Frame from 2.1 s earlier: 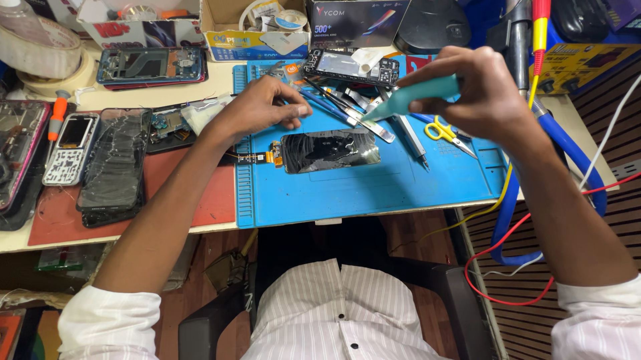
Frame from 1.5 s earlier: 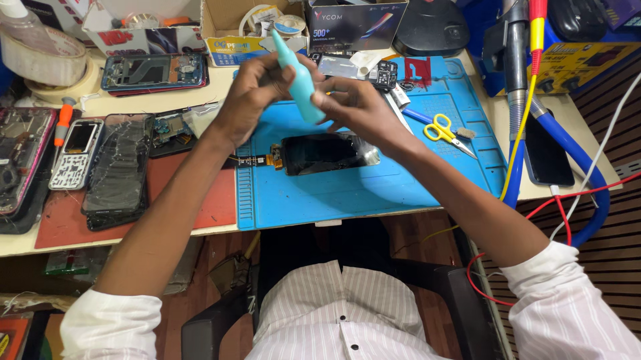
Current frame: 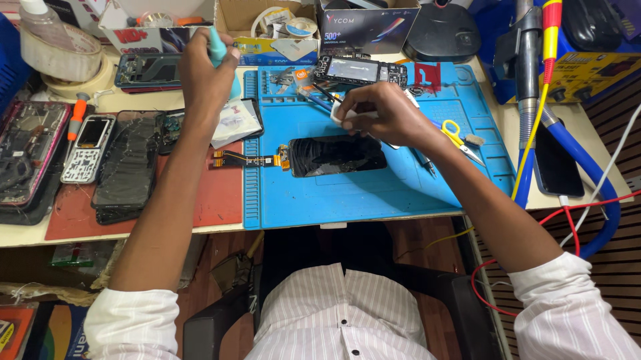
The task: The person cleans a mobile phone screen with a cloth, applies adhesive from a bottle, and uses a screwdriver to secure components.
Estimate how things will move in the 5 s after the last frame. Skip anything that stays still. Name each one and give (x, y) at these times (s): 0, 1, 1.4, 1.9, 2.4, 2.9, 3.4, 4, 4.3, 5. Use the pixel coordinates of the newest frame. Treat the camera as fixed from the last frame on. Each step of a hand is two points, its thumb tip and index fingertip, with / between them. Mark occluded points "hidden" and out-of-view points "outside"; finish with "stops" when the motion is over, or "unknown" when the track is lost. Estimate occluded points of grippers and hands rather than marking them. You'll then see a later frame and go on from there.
small white cleaning cloth: (343, 115) (352, 147) hidden hidden hidden hidden hidden (292, 145) (291, 162) (288, 147)
left hand: (236, 52)/(226, 43) (301, 147)/(306, 131) (292, 164)/(310, 136) (291, 163)/(308, 135) (289, 157)/(300, 136) (286, 158)/(293, 136) (287, 159)/(286, 129) (283, 161)/(279, 137) (283, 158)/(278, 135) (278, 160)/(276, 139)
right hand: (347, 126)/(342, 117) (357, 149)/(350, 143) (339, 166)/(330, 165) (332, 164)/(325, 162) (321, 156)/(312, 151) (312, 146)/(304, 143) (308, 144)/(298, 144) (305, 145)/(294, 145) (312, 162)/(300, 162) (301, 146)/(293, 144)

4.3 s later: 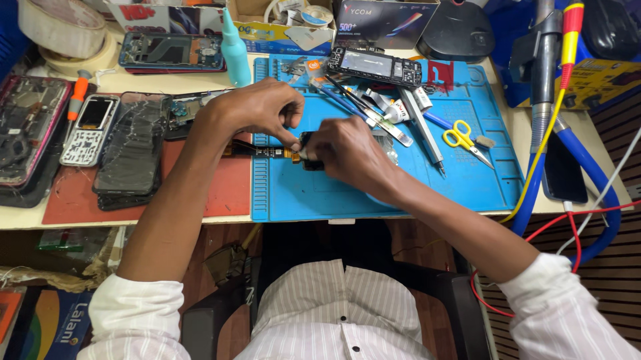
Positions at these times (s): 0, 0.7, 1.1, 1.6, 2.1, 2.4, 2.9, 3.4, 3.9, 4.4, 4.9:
small white cleaning cloth: (304, 153) (301, 138) (301, 137) (299, 144) (314, 162) (313, 166) (297, 144) (298, 140) (313, 159) (327, 160) (331, 160)
left hand: (292, 149)/(288, 125) (288, 150)/(286, 129) (287, 150)/(284, 130) (287, 152)/(283, 129) (286, 152)/(282, 130) (287, 152)/(283, 129) (286, 150)/(282, 129) (289, 154)/(284, 125) (289, 153)/(288, 134) (306, 161)/(312, 144) (297, 157)/(301, 150)
right hand: (324, 154)/(312, 154) (314, 137)/(306, 135) (315, 134)/(306, 135) (315, 143)/(303, 145) (325, 164)/(315, 162) (324, 167)/(313, 165) (311, 148)/(302, 145) (307, 136)/(304, 135) (331, 154)/(320, 154) (331, 161)/(328, 155) (331, 162)/(330, 154)

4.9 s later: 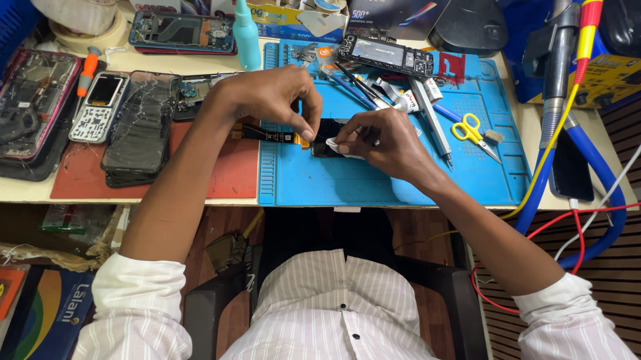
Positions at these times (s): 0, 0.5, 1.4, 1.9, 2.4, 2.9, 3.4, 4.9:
small white cleaning cloth: (340, 148) (349, 152) (360, 142) (353, 142) (341, 136) (348, 136) (356, 143) (390, 130)
left hand: (307, 143)/(311, 136) (321, 121)/(313, 116) (241, 9)/(246, 8) unknown
right hand: (341, 150)/(340, 142) (343, 151)/(342, 142) (350, 139)/(349, 127) (344, 139)/(339, 126) (344, 143)/(338, 135) (347, 144)/(334, 130) (342, 132)/(344, 123) (374, 108)/(382, 105)

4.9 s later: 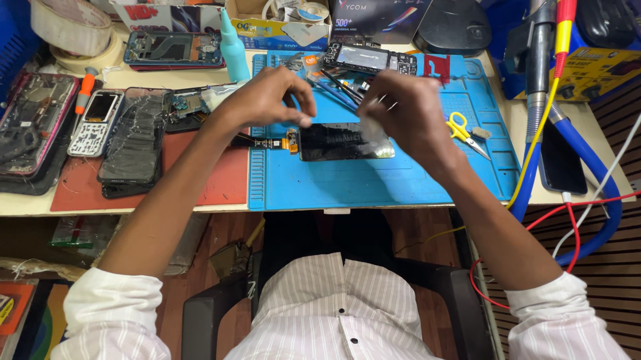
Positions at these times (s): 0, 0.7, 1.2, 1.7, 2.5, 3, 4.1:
small white cleaning cloth: (374, 130) (336, 150) (309, 132) (306, 157) (306, 132) (313, 134) (309, 150)
left hand: (310, 128)/(315, 113) (296, 147)/(305, 122) (296, 149)/(298, 117) (288, 147)/(284, 126) (288, 149)/(288, 127) (287, 149)/(286, 126) (288, 149)/(282, 125)
right hand: (357, 110)/(365, 107) (327, 149)/(322, 141) (317, 135)/(309, 130) (316, 147)/(304, 147) (315, 132)/(306, 132) (307, 124)/(310, 120) (308, 132)/(303, 130)

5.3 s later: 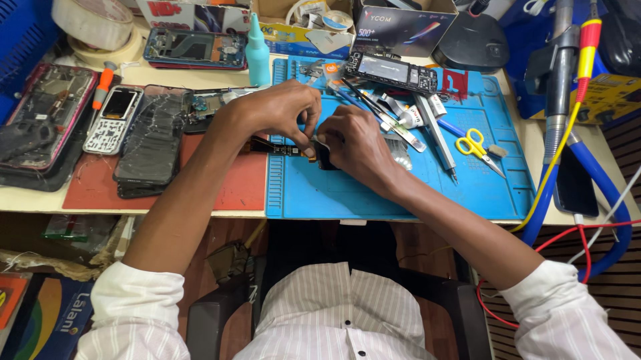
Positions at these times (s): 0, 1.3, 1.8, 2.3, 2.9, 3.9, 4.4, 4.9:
small white cleaning cloth: (320, 143) (342, 159) (342, 158) (331, 157) (319, 146) (321, 154) (324, 139) (323, 145)
left hand: (307, 157)/(304, 137) (319, 141)/(318, 128) (317, 137)/(319, 127) (307, 151)/(309, 125) stops
right hand: (330, 141)/(323, 138) (341, 153)/(338, 147) (340, 152)/(338, 147) (331, 148)/(328, 144) (325, 137)/(320, 136) (325, 147)/(319, 144) (329, 137)/(323, 135) (331, 143)/(321, 140)

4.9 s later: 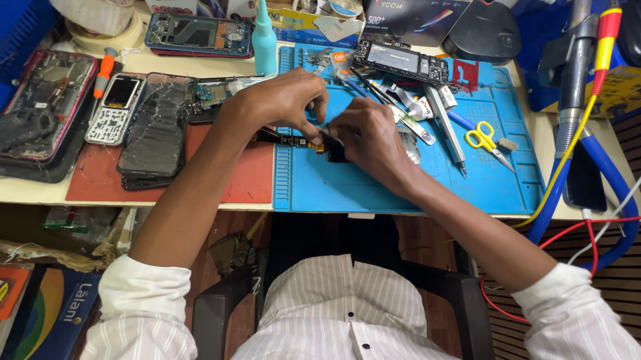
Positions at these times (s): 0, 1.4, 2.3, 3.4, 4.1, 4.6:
small white cleaning cloth: (332, 137) (393, 148) (391, 155) (381, 148) (396, 145) (399, 148)
left hand: (314, 144)/(315, 118) (322, 145)/(334, 120) (334, 157)/(329, 122) stops
right hand: (339, 135)/(330, 132) (382, 135)/(382, 129) (383, 144)/(379, 139) (399, 134)/(390, 132) (412, 131)/(404, 127) (411, 136)/(401, 132)

